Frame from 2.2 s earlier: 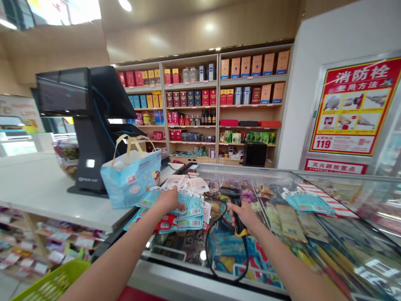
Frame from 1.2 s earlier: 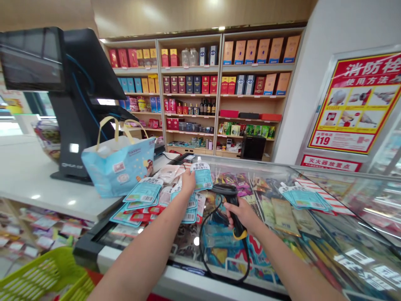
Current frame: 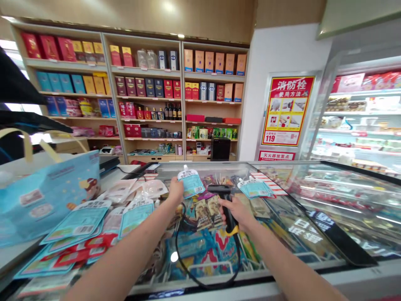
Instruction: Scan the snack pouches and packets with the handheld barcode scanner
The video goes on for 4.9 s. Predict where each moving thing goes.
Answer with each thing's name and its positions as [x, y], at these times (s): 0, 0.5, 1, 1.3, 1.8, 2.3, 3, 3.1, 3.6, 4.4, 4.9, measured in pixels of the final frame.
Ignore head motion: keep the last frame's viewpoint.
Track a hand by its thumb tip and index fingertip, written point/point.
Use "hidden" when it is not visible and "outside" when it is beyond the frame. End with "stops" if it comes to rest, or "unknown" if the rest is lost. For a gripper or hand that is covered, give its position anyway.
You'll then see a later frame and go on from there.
black and yellow barcode scanner: [226, 206] [274, 200] [264, 204] [239, 205] [194, 204] [197, 206] [194, 211] [194, 212] [195, 212] [212, 203] [270, 204]
blue spouted snack pouch: [191, 183] [210, 187] [229, 190] [241, 192] [241, 192] [241, 192] [241, 192] [241, 192] [241, 192] [241, 192] hidden
blue spouted snack pouch: [137, 217] [137, 217] [137, 217] [137, 217] [140, 220] [142, 209] [165, 184] [166, 183] [169, 184] [182, 185] [240, 181]
right hand: [215, 199]/[221, 205] [263, 193]/[266, 197] [253, 197]/[258, 202] [228, 200]/[234, 205] [184, 201]/[189, 206] [187, 205]/[193, 208] [183, 211]/[190, 214] [183, 211]/[191, 217] [184, 213]/[190, 217] [202, 198]/[207, 204] [259, 197]/[262, 200]

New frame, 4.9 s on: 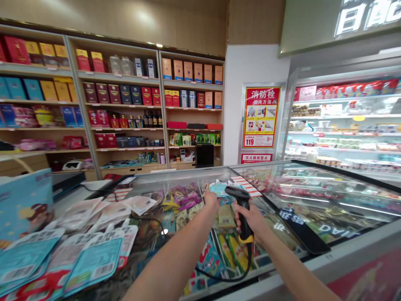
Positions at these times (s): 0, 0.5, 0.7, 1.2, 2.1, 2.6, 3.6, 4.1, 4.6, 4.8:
black and yellow barcode scanner: [242, 210] [243, 215] [238, 216] [174, 216] [168, 230] [167, 233] [179, 221] [240, 211] [252, 212] [247, 213]
blue spouted snack pouch: [219, 189] [227, 191] [217, 201] [217, 201] [217, 201] [217, 201] [217, 201] hidden hidden hidden
blue spouted snack pouch: [96, 258] [96, 258] [96, 258] [105, 259] [138, 205] [141, 206] [155, 204] [216, 190] [214, 195] [221, 199]
left hand: [216, 194]/[214, 185] [225, 199]/[225, 193] [205, 204]/[203, 198] [107, 277]/[97, 238] [131, 203]/[133, 204] [129, 204]/[131, 204] [146, 204]/[148, 201] [216, 187]/[214, 184] [226, 187]/[225, 181] [217, 190]/[219, 185]
right hand: [232, 205]/[236, 207] [232, 211]/[236, 211] [225, 213]/[231, 215] [163, 213]/[170, 219] [155, 233]/[165, 236] [155, 235]/[163, 236] [168, 219]/[175, 223] [228, 204]/[234, 210] [242, 205]/[245, 209] [237, 206]/[240, 211]

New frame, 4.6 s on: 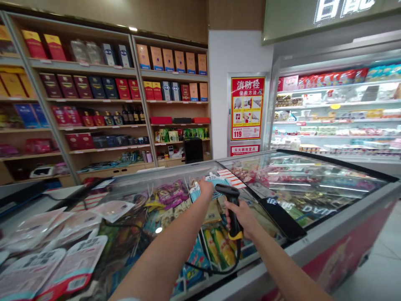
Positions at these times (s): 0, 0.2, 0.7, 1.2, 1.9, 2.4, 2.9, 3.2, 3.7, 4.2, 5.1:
black and yellow barcode scanner: [232, 207] [227, 210] [170, 221] [144, 236] [138, 242] [138, 246] [139, 246] [140, 246] [188, 216] [222, 204] [167, 226]
blue spouted snack pouch: [199, 191] [206, 196] [206, 196] [206, 196] [206, 196] [206, 196] [206, 196] [206, 196] hidden hidden hidden
red and white spouted snack pouch: [76, 266] [76, 266] [76, 266] [59, 284] [99, 230] [94, 231] [96, 231] [103, 230] [164, 203] [201, 191] [196, 202]
red and white spouted snack pouch: [26, 278] [26, 278] [26, 278] [26, 278] [26, 278] [26, 278] [26, 278] [26, 278] [26, 278] [26, 278] [34, 287]
left hand: [210, 183]/[210, 177] [201, 187]/[202, 182] [82, 275]/[91, 236] [81, 254]/[87, 247] [102, 216]/[101, 213] [99, 215]/[95, 217] [99, 218]/[95, 217] [100, 217]/[98, 217] [156, 193]/[157, 190] [191, 185]/[192, 185] [97, 247]/[97, 232]
right hand: [222, 201]/[226, 205] [216, 204]/[221, 208] [155, 219]/[164, 223] [129, 236]/[138, 242] [122, 246]/[135, 246] [121, 255]/[134, 250] [123, 255]/[136, 251] [122, 251]/[136, 248] [176, 214]/[184, 216] [211, 200]/[217, 205] [152, 226]/[162, 227]

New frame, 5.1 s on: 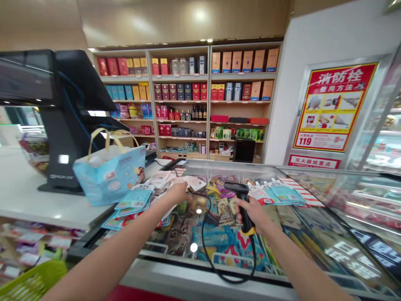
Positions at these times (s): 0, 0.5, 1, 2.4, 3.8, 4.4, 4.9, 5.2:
black and yellow barcode scanner: [243, 204] [221, 205] [222, 206] [221, 210] [297, 207] [235, 192] [229, 197] [230, 196]
red and white spouted snack pouch: [165, 209] [169, 210] [195, 183] [195, 186] [263, 192] [254, 196] stops
blue spouted snack pouch: [135, 197] [135, 197] [135, 197] [135, 197] [135, 197] [141, 201] [138, 200] [152, 188]
left hand: [189, 199]/[187, 189] [172, 197]/[168, 195] [188, 178]/[186, 178] [186, 180]/[185, 182] [258, 189]/[257, 184] [158, 186]/[155, 185] [135, 196]/[129, 194] [148, 180]/[145, 184]
right hand: [232, 199]/[237, 203] [212, 201]/[217, 208] [213, 205]/[219, 206] [211, 209]/[217, 210] [283, 199]/[289, 205] [226, 187]/[231, 193] [220, 193]/[225, 199] [221, 192]/[226, 196]

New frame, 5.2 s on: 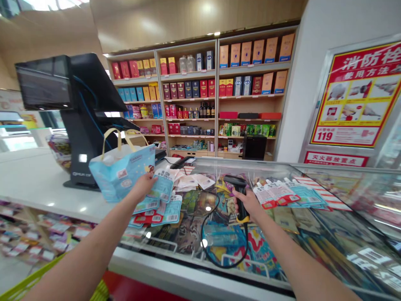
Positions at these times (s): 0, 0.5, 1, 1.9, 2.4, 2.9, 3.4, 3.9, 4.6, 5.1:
black and yellow barcode scanner: [241, 196] [238, 198] [236, 204] [243, 200] [323, 210] [349, 221] [293, 204] [238, 191] [240, 196] [237, 202]
blue spouted snack pouch: [161, 186] [208, 176] [208, 178] [213, 180] [252, 182] [297, 183] [292, 189] stops
blue spouted snack pouch: [147, 203] [147, 203] [147, 203] [147, 203] [147, 203] [147, 203] [147, 203] [148, 199] [203, 170] [208, 176]
left hand: [158, 177]/[155, 181] [201, 173]/[201, 175] [202, 176]/[202, 178] [206, 177]/[205, 179] unknown
right hand: [231, 191]/[235, 195] [228, 194]/[233, 198] [226, 199]/[231, 203] [234, 194]/[240, 199] [313, 198]/[315, 207] [332, 210]/[335, 216] [280, 200]/[286, 204] [227, 190]/[233, 192] [231, 195]/[236, 196] [228, 202]/[235, 206]

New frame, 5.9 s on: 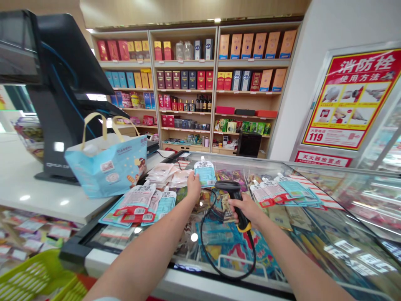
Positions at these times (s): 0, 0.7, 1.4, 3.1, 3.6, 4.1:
black and yellow barcode scanner: [236, 201] [250, 192] [337, 204] [234, 198] [233, 200] [229, 205]
blue spouted snack pouch: [205, 173] [214, 177] [286, 181] [274, 188] stops
red and white spouted snack pouch: [136, 201] [136, 201] [136, 201] [140, 200] [202, 172] [199, 177]
left hand: [198, 174]/[200, 173] [207, 177]/[207, 175] [276, 181]/[274, 174] [136, 192]/[128, 194] [194, 172]/[196, 170] [192, 177]/[193, 176]
right hand: [227, 202]/[232, 204] [240, 188]/[245, 192] [320, 196]/[327, 201] [224, 195]/[229, 200] [223, 197]/[228, 203] [220, 205]/[225, 207]

